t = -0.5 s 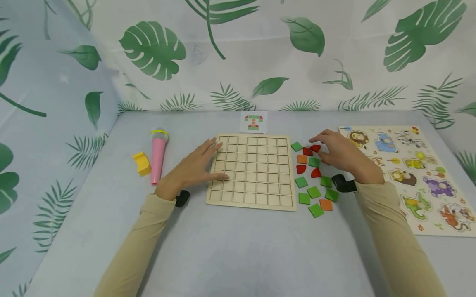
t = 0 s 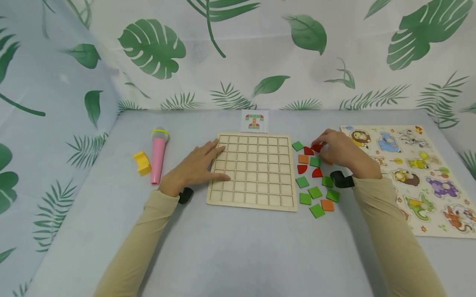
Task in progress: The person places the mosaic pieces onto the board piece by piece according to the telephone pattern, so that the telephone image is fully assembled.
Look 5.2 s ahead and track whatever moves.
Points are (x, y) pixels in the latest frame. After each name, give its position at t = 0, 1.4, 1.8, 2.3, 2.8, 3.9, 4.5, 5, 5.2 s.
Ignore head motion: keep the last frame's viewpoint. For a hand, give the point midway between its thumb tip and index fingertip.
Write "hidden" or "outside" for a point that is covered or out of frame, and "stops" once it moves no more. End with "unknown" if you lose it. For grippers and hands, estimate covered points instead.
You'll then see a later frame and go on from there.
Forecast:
red quarter-circle mosaic piece: (317, 148) (320, 146) (320, 146) (322, 147) (305, 139) (275, 147) stops
right hand: (325, 151) (326, 148) (326, 148) (327, 149) (309, 142) (282, 146) stops

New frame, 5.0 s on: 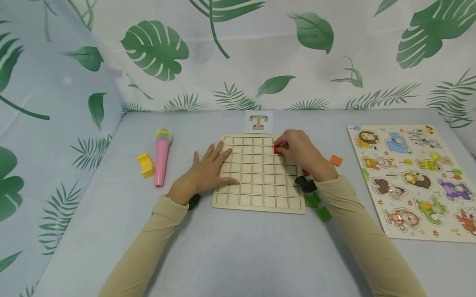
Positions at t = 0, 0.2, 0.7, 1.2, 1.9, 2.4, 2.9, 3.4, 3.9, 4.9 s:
green square mosaic piece: (321, 164) (321, 164) (321, 164) (321, 164) (321, 164) (321, 162) (321, 162) (321, 162) (311, 152) (269, 150)
right hand: (285, 148) (284, 148) (283, 149) (297, 150) (328, 163) (326, 165) (326, 164) (327, 164) (317, 155) (276, 148)

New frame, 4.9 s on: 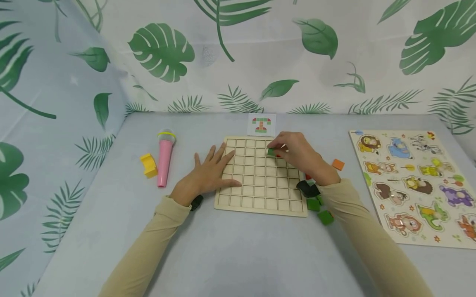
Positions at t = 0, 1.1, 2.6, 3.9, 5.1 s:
right hand: (279, 151) (277, 150) (276, 153) (318, 190) (316, 192)

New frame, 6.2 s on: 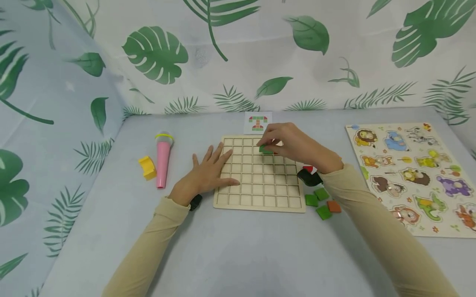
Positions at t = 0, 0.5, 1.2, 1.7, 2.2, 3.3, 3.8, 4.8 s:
right hand: (270, 150) (266, 144) (263, 149) (263, 148) (263, 149) (280, 146) (307, 144) (310, 147)

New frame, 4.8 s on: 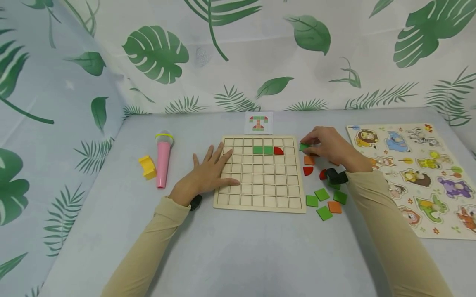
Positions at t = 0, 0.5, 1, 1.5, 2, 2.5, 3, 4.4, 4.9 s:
green square mosaic piece: (304, 147) (304, 147) (304, 147) (303, 150) (268, 142) (247, 149) stops
right hand: (311, 148) (310, 148) (310, 148) (306, 148) (274, 143) (253, 148) (253, 149) (254, 154) (290, 144)

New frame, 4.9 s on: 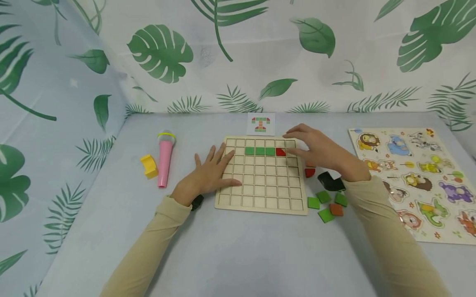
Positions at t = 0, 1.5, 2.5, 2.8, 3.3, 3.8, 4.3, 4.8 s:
red quarter-circle mosaic piece: hidden (319, 151) (292, 136) (260, 133) (242, 146) (239, 150) stops
right hand: (293, 145) (323, 153) (296, 137) (266, 134) (248, 146) (245, 150) stops

